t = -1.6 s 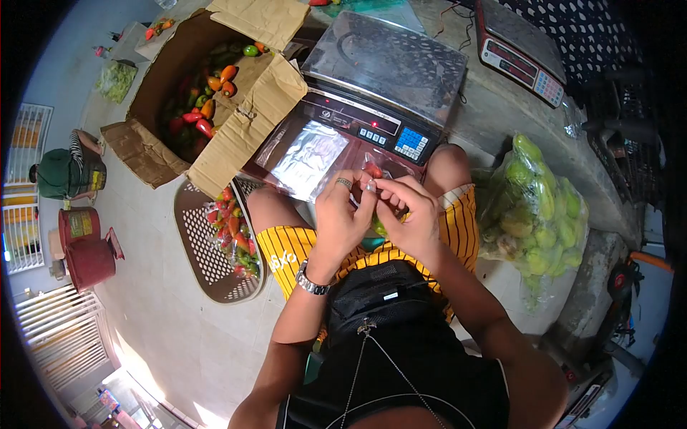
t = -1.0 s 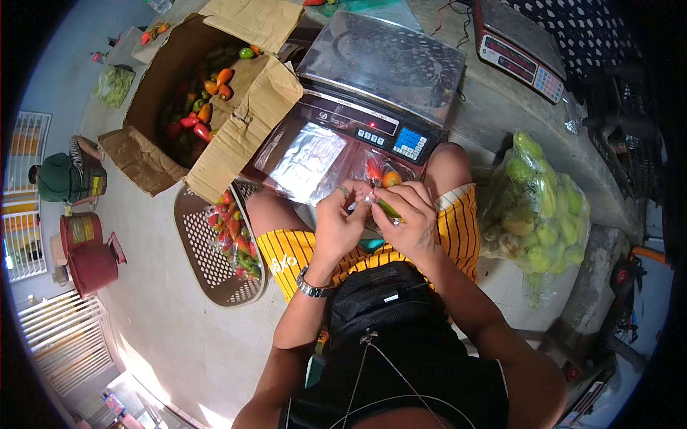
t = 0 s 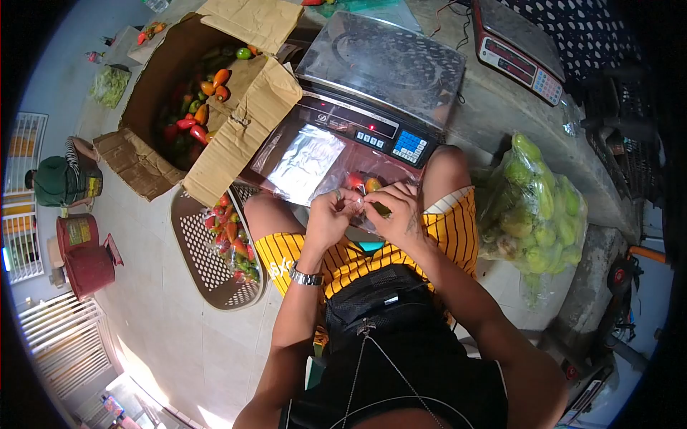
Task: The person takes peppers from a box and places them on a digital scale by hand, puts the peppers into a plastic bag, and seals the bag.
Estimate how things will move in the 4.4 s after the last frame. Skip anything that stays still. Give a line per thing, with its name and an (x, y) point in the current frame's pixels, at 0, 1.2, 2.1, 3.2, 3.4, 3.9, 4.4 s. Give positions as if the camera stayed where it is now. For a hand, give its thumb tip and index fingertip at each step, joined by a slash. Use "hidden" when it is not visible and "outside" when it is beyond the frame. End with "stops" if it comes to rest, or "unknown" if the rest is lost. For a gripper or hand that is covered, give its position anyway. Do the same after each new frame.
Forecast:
clear bag filled with peppers: (370, 196) (373, 192) (373, 192) (359, 211) (348, 227) (227, 251) (227, 242)
left hand: (358, 204)/(359, 202) (358, 197)/(361, 198) (357, 193)/(360, 191) (371, 200)/(374, 191) (356, 212)/(362, 210) (207, 248)/(213, 249) (271, 208)/(272, 206)
right hand: (369, 206)/(371, 199) (370, 201)/(369, 192) (369, 203)/(371, 195) (373, 190)/(370, 185) (357, 193)/(358, 190) (376, 198)/(378, 183) (382, 198)/(384, 196)

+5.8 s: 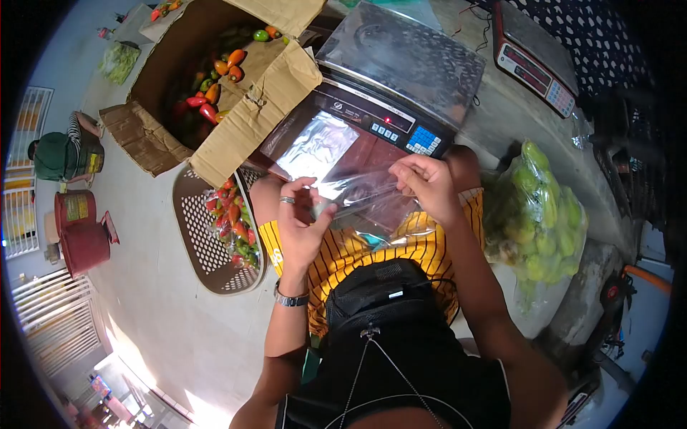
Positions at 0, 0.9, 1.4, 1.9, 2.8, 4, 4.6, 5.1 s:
empty clear plastic bag: (367, 204) (372, 199) (376, 194) (369, 189) (368, 189) (371, 186) (384, 191) (366, 175)
left hand: (332, 208)/(312, 182) (357, 177)/(353, 192) (356, 186)/(353, 191) (365, 187)/(356, 188) (356, 193)/(346, 205) (353, 193)/(344, 189) (367, 207)/(371, 207) (359, 191)/(356, 176)
right hand: (397, 170)/(391, 170) (387, 170)/(388, 174) (385, 162)/(389, 162) (363, 188)/(365, 186) (364, 190)/(375, 192) (388, 168)/(387, 163) (401, 174)/(404, 162) (377, 196)/(382, 144)

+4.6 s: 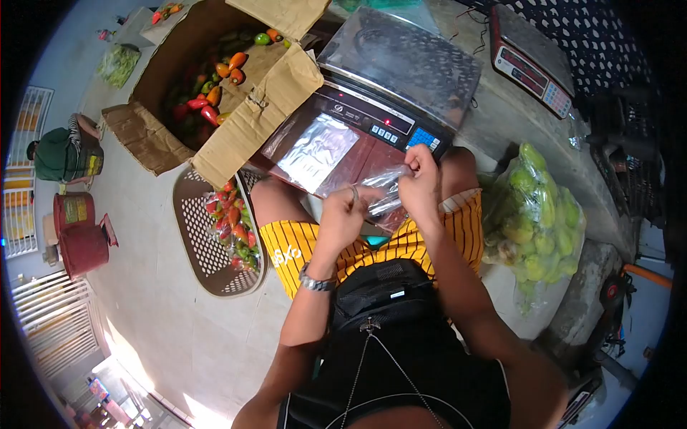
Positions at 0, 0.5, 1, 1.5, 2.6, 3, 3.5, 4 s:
empty clear plastic bag: (384, 191) (367, 176) (360, 162) (339, 163) (338, 181) (336, 183) (339, 180) (340, 173)
handful of orange and green peppers: (232, 68) (232, 68) (232, 68) (232, 68) (226, 72) (229, 71) (230, 68) (223, 47)
left hand: (367, 207)/(371, 207) (359, 191)/(357, 177) (357, 183)/(356, 176) (338, 190)/(334, 158) (326, 188)/(326, 178) (324, 188)/(325, 177) (327, 190)/(329, 176) (324, 185)/(323, 177)
right hand: (401, 175)/(404, 163) (377, 197)/(381, 145) (365, 180)/(372, 168) (333, 162)/(335, 135) (229, 90)/(218, 66) (227, 89)/(224, 62) (230, 86)/(225, 61) (226, 73)/(214, 36)

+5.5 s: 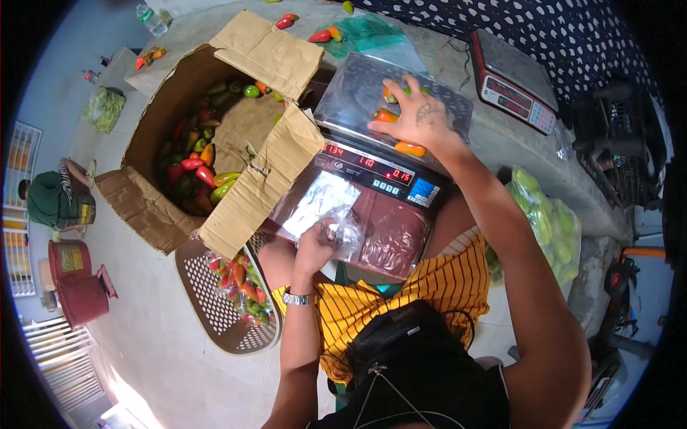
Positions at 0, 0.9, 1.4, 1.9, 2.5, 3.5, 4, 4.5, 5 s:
tapered yellow-green pepper: (228, 178) (228, 178) (228, 178) (221, 177) (430, 111) (423, 123) stops
left hand: (333, 243)/(336, 222) (335, 240)/(336, 222) (334, 242)/(335, 224) (340, 238)/(339, 224) (336, 243)/(338, 225) (334, 245)/(337, 226) (335, 245)/(339, 225) (333, 247)/(333, 238) (333, 246)/(332, 239)
right hand: (375, 127)/(391, 82) (403, 76)/(429, 55) (217, 158)/(222, 154) (207, 173)/(205, 157) (427, 121)/(429, 104) (445, 126)/(449, 112) (285, 121)/(287, 113) (248, 106)/(245, 85) (244, 106)/(240, 91)

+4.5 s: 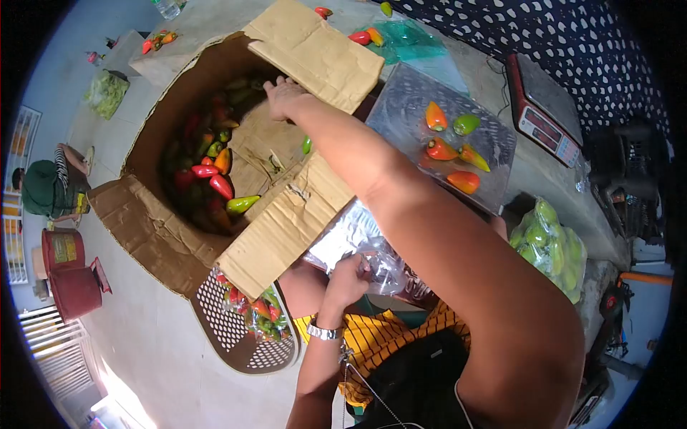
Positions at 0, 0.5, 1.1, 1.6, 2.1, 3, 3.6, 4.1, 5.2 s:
long yellow-green pepper: (243, 204) (243, 204) (243, 204) (234, 208) (366, 133) (251, 170) (249, 206) stops
round green pepper: (273, 95) (267, 98) (270, 123) (287, 173) (287, 173) (287, 173) (389, 167) (491, 166) (483, 150)
left hand: (365, 276)/(366, 267) (365, 275)/(364, 268) (365, 276)/(365, 269) (365, 275)/(366, 266) (367, 274)/(373, 253) stops
right hand: (275, 110)/(272, 84) (269, 108)/(265, 90) (274, 136)/(263, 107) (244, 220)/(237, 196) (372, 158)/(377, 124) (229, 174)/(247, 163) (285, 185)/(280, 167) (506, 164)/(490, 143) (473, 165)/(475, 144)

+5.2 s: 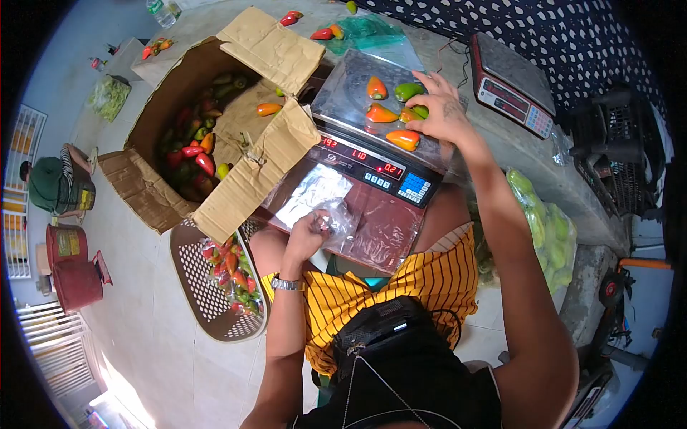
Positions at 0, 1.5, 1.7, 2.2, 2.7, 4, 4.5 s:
tapered yellow-green pepper: (410, 115) (222, 96) (230, 125) stops
right hand: (412, 124)/(413, 105) (224, 94)/(240, 93) (251, 124)/(260, 113) (273, 142)/(272, 123) (247, 130)/(258, 126) (260, 115)/(261, 100) (195, 176)/(177, 160)

